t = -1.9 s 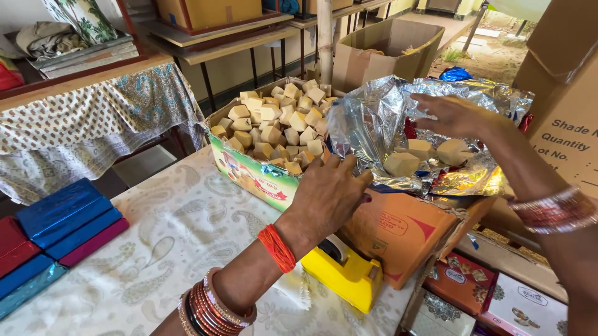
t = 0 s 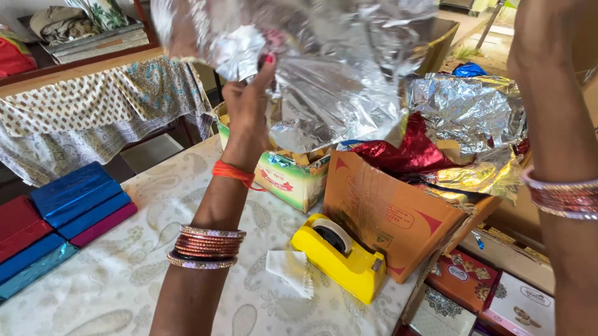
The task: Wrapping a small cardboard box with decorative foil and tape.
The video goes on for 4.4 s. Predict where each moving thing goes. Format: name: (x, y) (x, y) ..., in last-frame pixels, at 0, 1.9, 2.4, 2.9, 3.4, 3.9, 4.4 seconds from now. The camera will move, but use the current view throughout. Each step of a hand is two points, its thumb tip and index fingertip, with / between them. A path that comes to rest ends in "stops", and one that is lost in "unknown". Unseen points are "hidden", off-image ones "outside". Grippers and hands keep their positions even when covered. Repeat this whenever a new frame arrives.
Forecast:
silver and blue foil sheet: (313, 65) (181, 268) (209, 318) outside outside outside outside
left hand: (273, 67)/(251, 76) (154, 276)/(131, 280) outside/(111, 321) outside outside outside (234, 328)/(218, 297)

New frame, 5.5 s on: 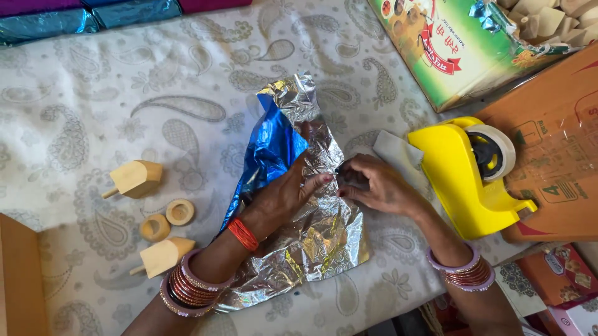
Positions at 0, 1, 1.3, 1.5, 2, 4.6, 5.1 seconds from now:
silver and blue foil sheet: (294, 201) (286, 196) (279, 220) (283, 220) (290, 223) hidden hidden
white patterned box lid with purple edge: (519, 294) (519, 294) (519, 294) (519, 294) (519, 294) (519, 294) (538, 310)
left hand: (326, 185)/(303, 142) (245, 134)/(271, 137) (195, 115)/(210, 110) (221, 121)/(218, 104) (234, 127)/(229, 107) unknown
right hand: (339, 193)/(341, 175) (277, 207)/(281, 161) (288, 235)/(280, 193) (290, 244)/(280, 204) (273, 183)/(266, 139) (552, 325)/(574, 321) (553, 320)/(551, 316)

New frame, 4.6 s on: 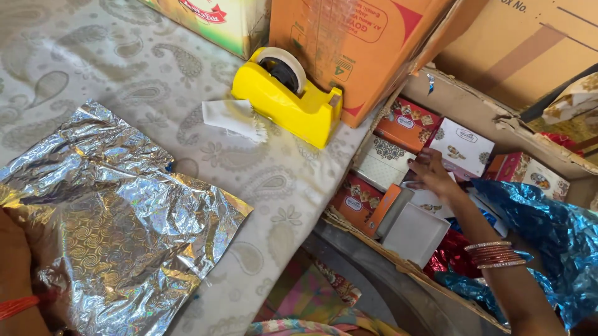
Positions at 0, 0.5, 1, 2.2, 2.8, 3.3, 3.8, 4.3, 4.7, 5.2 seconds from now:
silver and blue foil sheet: hidden hidden (110, 226) (127, 225) (118, 230) (87, 251) (96, 244) (77, 258) (82, 261) (66, 269)
white cardboard box base: hidden hidden (424, 149) (45, 237) (55, 245) (64, 242) (69, 233) (57, 226) (55, 208) (68, 199)
white patterned box lid with purple edge: (381, 163) (384, 162) (426, 139) (81, 238) (94, 239) (101, 238) (103, 230) (94, 224) (74, 217) (99, 167)
right hand: (408, 164)/(422, 152) (403, 161)/(405, 159) (462, 131)/(461, 124) (113, 261)/(57, 264) (111, 240)/(99, 232) (118, 257)/(88, 218) (108, 266)/(80, 229) (109, 247)/(75, 209) (107, 212)/(108, 155) (98, 207)/(79, 159)

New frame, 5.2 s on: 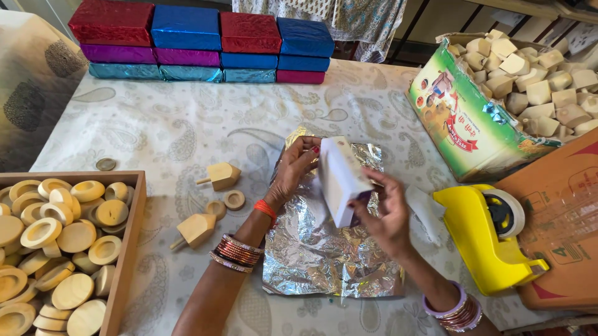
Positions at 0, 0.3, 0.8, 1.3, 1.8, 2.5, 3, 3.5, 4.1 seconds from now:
silver and blue foil sheet: (329, 222) (349, 218) (349, 218) (349, 218) (349, 218) (349, 218) (349, 218) (349, 218) (334, 191)
white cardboard box base: (336, 185) (328, 188) (339, 192) (336, 190) (347, 188) (330, 199) (334, 199) (335, 202) (305, 179)
white patterned box lid with purple edge: (350, 179) (340, 182) (348, 175) (341, 175) (354, 167) (339, 180) (342, 170) (348, 172) (403, 156)
left hand: (315, 147)/(321, 144) (328, 155)/(324, 148) (323, 164)/(322, 147) (324, 165)/(328, 152) (325, 169)/(329, 147) (329, 185)/(331, 149) (330, 182)/(328, 149) (327, 179)/(330, 156) (280, 149)/(280, 149)
right hand: (353, 203)/(372, 174) (328, 223)/(341, 201) (361, 206)/(374, 182) (356, 210)/(362, 192) (374, 198)/(385, 178) (352, 216)/(362, 180) (353, 205)/(351, 185) (355, 203)/(348, 186) (432, 171)/(440, 165)

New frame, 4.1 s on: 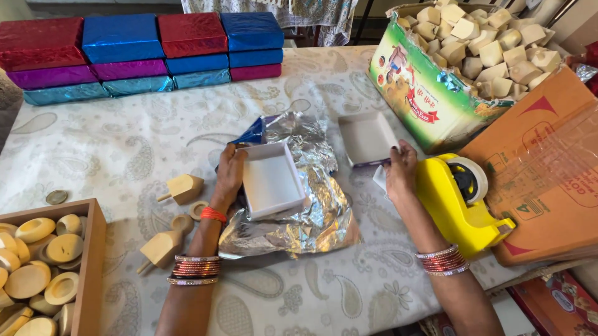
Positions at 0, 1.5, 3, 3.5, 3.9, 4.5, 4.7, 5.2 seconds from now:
silver and blue foil sheet: (292, 189) (264, 181) (268, 176) (259, 183) (248, 195) (252, 183) (253, 189) (267, 186)
white cardboard box base: (272, 178) (268, 206) stops
white patterned box lid with purple edge: (368, 138) (354, 138) stops
wooden spinning top: (185, 189) (174, 194) (272, 186) (268, 187) stops
wooden spinning top: (161, 247) (161, 247) (161, 247) (161, 247) (161, 247) (139, 258) (185, 189) (288, 211)
left hand: (241, 152)/(242, 151) (267, 157)/(265, 156) (249, 146)/(262, 152) (251, 149)/(262, 153) (248, 151)/(259, 155) (249, 150)/(258, 154) (262, 160)/(260, 151) (252, 149)/(263, 154)
right hand: (397, 150)/(404, 142) (187, 193)/(157, 180) (283, 208)/(264, 179) (279, 204)/(259, 181) (247, 202)/(230, 179) (149, 254)/(122, 249) (196, 200)/(168, 172) (297, 221)/(278, 206)

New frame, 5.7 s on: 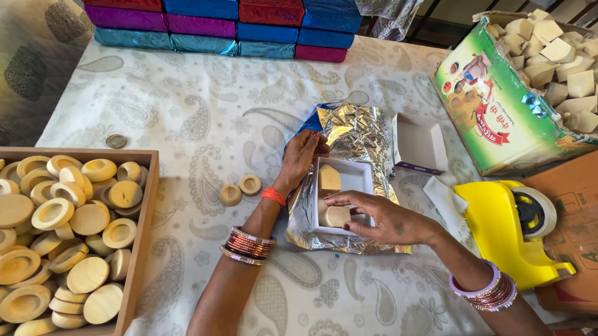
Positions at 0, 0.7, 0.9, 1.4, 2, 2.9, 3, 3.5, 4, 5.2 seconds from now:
small wooden ring: (249, 184) (249, 184) (249, 184) (249, 184) (249, 184) (349, 154) (357, 172) (347, 179) hidden (349, 183)
small wooden ring: (230, 195) (230, 195) (230, 195) (230, 195) (230, 195) (230, 195) (230, 195) (230, 195) (230, 195) (354, 200)
right hand: (348, 230)/(327, 205) (345, 225)/(330, 205) (351, 217)/(337, 195) (369, 184)/(358, 159) (327, 170)/(313, 158) (348, 168)/(342, 141) (358, 186)/(353, 155) (351, 192)/(344, 167) (287, 186)/(280, 179) (360, 213)/(348, 192)

